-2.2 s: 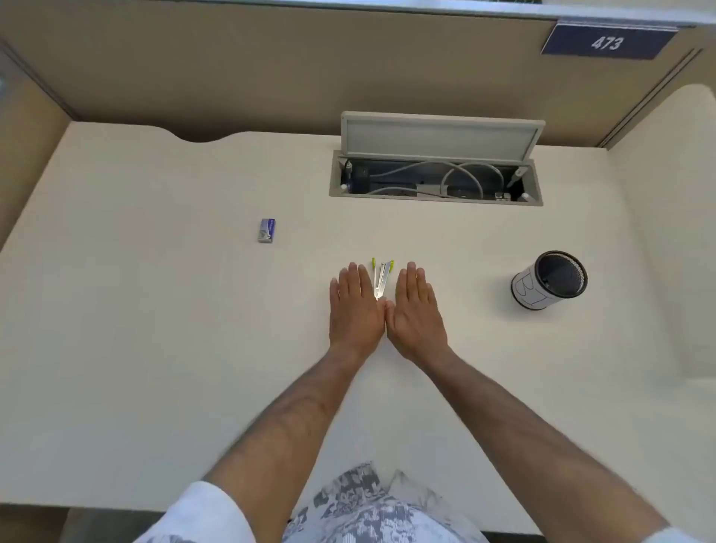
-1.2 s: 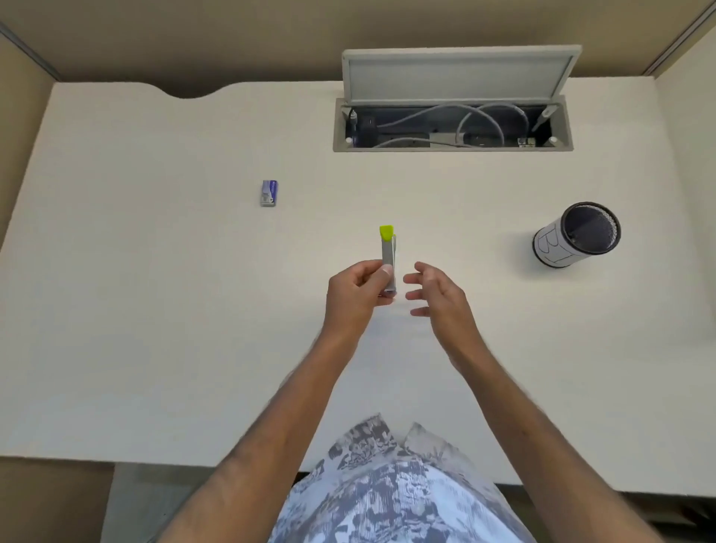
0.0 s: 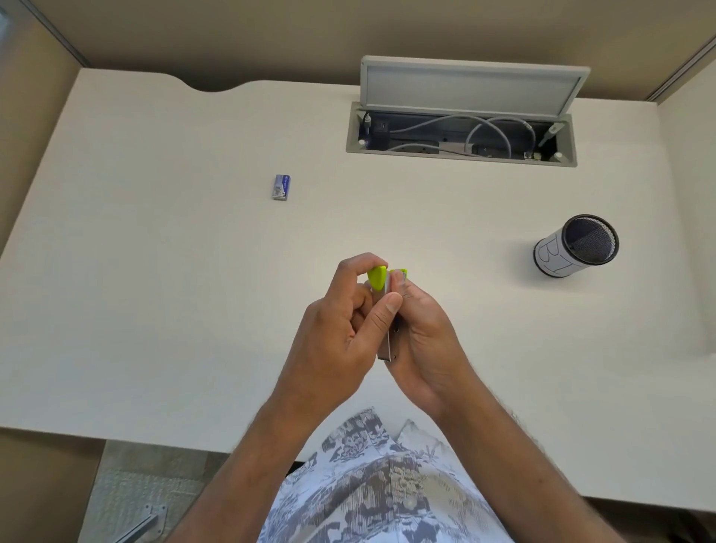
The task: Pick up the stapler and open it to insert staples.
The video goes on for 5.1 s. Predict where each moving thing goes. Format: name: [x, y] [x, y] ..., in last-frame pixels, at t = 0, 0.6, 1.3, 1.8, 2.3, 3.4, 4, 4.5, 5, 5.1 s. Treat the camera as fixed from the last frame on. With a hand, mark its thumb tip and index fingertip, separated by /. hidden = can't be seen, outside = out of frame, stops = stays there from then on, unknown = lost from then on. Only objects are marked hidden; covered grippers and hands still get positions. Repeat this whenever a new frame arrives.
metal stapler with green tips: [386, 305] [388, 309] [391, 309] [389, 308] [400, 306] [380, 336] [364, 335] stops
left hand: [393, 294]/[385, 267] [385, 288]/[383, 264] [387, 286]/[381, 259] [379, 289]/[376, 262] [393, 299]/[367, 256] [376, 316]/[382, 309] [362, 303]/[362, 307] stops
right hand: [385, 271]/[362, 284] [392, 261]/[357, 280] [390, 259]/[366, 283] [388, 259]/[360, 277] [425, 243]/[378, 243] [398, 244]/[358, 240] [375, 289]/[363, 273] [370, 284]/[365, 272] stops

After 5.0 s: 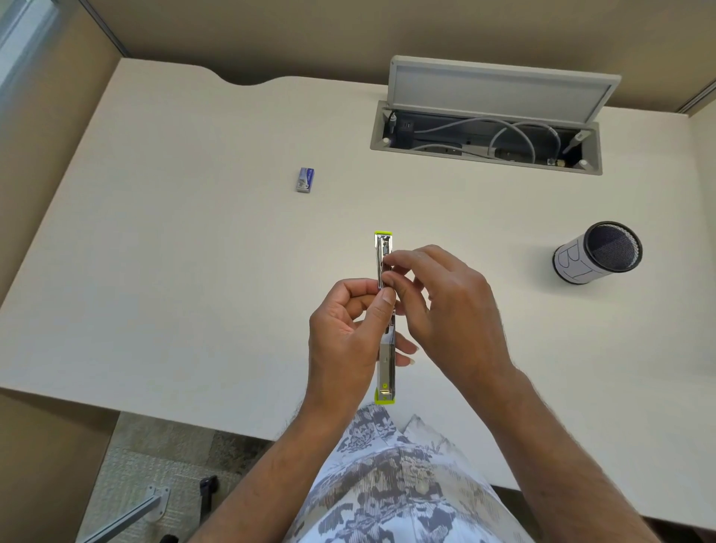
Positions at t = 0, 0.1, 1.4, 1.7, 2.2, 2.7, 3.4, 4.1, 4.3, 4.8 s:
metal stapler with green tips: [387, 319] [387, 319] [394, 336] [391, 332] [387, 334] [387, 341] [377, 330] [383, 332] [383, 333] [384, 338]
left hand: [385, 291]/[384, 291] [385, 291]/[386, 290] [392, 296]/[388, 308] [388, 294]/[383, 305] [386, 293]/[389, 304] [393, 310]/[388, 314] [377, 302]/[379, 308] [376, 294]/[386, 305] [375, 293]/[386, 305] [377, 298]/[383, 313]
right hand: [398, 269]/[392, 260] [397, 268]/[392, 259] [391, 271]/[402, 278] [390, 270]/[393, 271] [384, 274]/[396, 281] [390, 290]/[404, 299] [370, 326]/[385, 321] [394, 286]/[389, 273] [392, 288]/[392, 267] [392, 288]/[393, 284]

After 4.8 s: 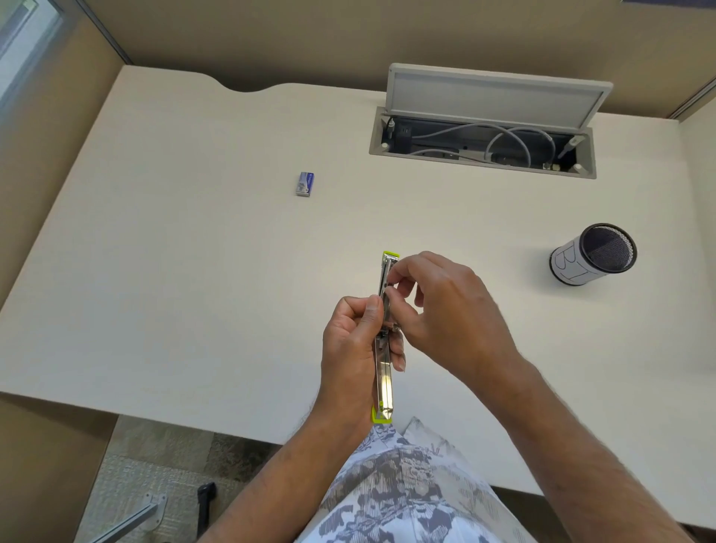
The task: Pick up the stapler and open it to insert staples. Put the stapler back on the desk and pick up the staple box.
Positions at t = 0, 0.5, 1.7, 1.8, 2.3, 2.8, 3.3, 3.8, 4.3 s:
metal stapler with green tips: [385, 337] [389, 336] [388, 336] [389, 337] [391, 332] [392, 333] [380, 325] [393, 266] [393, 250]
left hand: [377, 298]/[384, 312] [384, 297]/[390, 311] [381, 299]/[389, 308] [382, 296]/[389, 307] [383, 294]/[392, 309] [385, 296]/[393, 308] [380, 301]/[385, 300] [387, 252]/[381, 254] [385, 238]/[381, 239]
right hand: [393, 287]/[394, 284] [401, 283]/[405, 281] [394, 293]/[392, 292] [394, 292]/[394, 291] [396, 295]/[397, 290] [398, 297]/[402, 298] [456, 282]/[462, 284] [615, 250]/[613, 251] [607, 249]/[605, 250]

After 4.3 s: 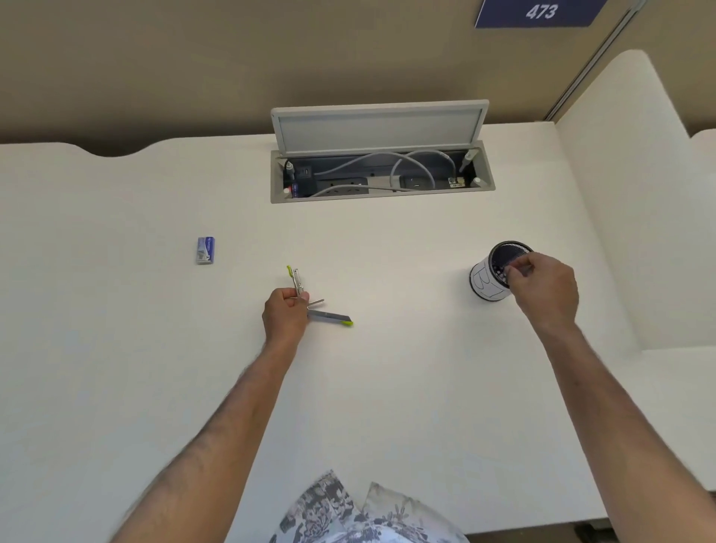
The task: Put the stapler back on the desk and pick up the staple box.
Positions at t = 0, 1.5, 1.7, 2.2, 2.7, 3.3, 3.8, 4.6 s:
metal stapler with green tips: [312, 307] [330, 279] stops
small blue and white staple box: [205, 250] [205, 250] [205, 250] [205, 250] [198, 252] [213, 354] [239, 408] [254, 433]
left hand: [303, 293]/[299, 294] [333, 281]/[314, 275] [276, 272]/[257, 269] [220, 261]/[200, 264] [206, 274]/[188, 262] [219, 378]/[188, 352] [224, 441]/[198, 424] [228, 462]/[225, 451]
right hand: [513, 268]/[512, 268] [350, 277]/[341, 257] [348, 279]/[361, 257] [338, 292]/[367, 287] [337, 282]/[358, 262] [271, 345]/[271, 305] [252, 431]/[251, 386] [302, 417]/[282, 387]

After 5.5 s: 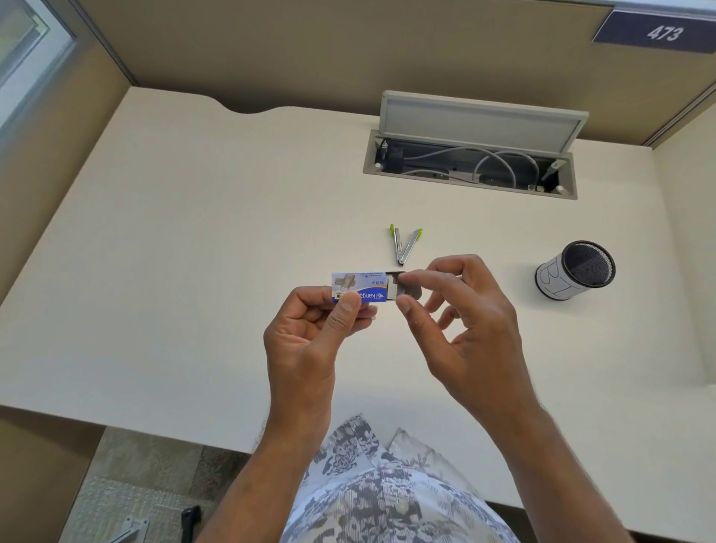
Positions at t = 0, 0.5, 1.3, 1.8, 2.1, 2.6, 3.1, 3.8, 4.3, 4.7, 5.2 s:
small blue and white staple box: [365, 288] [368, 289] [372, 289] [375, 289] [374, 293] [376, 292] [378, 293] [382, 291] [384, 295] [377, 290] [379, 291]
short strip of staples: hidden hidden hidden hidden hidden hidden [410, 290] [460, 289] [457, 298] [454, 305] [455, 303]
left hand: [351, 296]/[343, 295] [354, 299]/[348, 298] [360, 298]/[354, 298] [363, 300]/[357, 302] [364, 301]/[358, 304] [365, 299]/[359, 302] [367, 301]/[361, 305] [367, 301]/[359, 304] [373, 303]/[349, 277] [364, 299]/[353, 270] [368, 301]/[357, 270]
right hand: [407, 297]/[404, 278] [422, 286]/[406, 278] [408, 282]/[411, 282] [419, 281]/[424, 287] [419, 286]/[427, 293] [417, 282]/[413, 272] [423, 281]/[420, 275] [466, 284]/[463, 275] [418, 289]/[417, 275] [416, 303]/[412, 266] [412, 303]/[409, 273]

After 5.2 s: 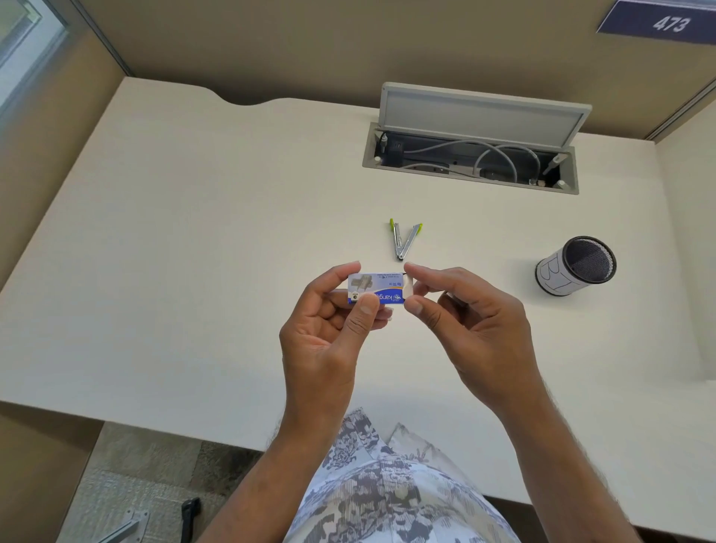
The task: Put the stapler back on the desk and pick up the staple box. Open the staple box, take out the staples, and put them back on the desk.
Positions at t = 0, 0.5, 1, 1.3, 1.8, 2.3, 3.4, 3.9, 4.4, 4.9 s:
metal stapler with green tips: [403, 242] [403, 242] [403, 242] [403, 242] [403, 242] [403, 242] [414, 262] [404, 276] [414, 294] [450, 310]
small blue and white staple box: [378, 288] [379, 288] [382, 291] [379, 294] [331, 263] [318, 209] stops
short strip of staples: [455, 300] [451, 303] [454, 303] [438, 312] [421, 320] hidden hidden [452, 294] hidden hidden
left hand: [368, 297]/[356, 266] [365, 297]/[357, 264] [372, 302]/[360, 270] [384, 309]/[363, 285] [339, 270]/[324, 273] [332, 217]/[305, 214] [377, 267]/[379, 271] [401, 281]/[404, 284] [407, 308]/[402, 303] [420, 332]/[444, 340]
right hand: [412, 300]/[409, 269] [414, 300]/[411, 277] [413, 290]/[412, 277] [407, 297]/[399, 277] [399, 305]/[390, 296] [412, 293]/[407, 288] [415, 247]/[408, 262] [480, 246]/[417, 271] [456, 270]/[428, 276] [476, 254]/[440, 281]

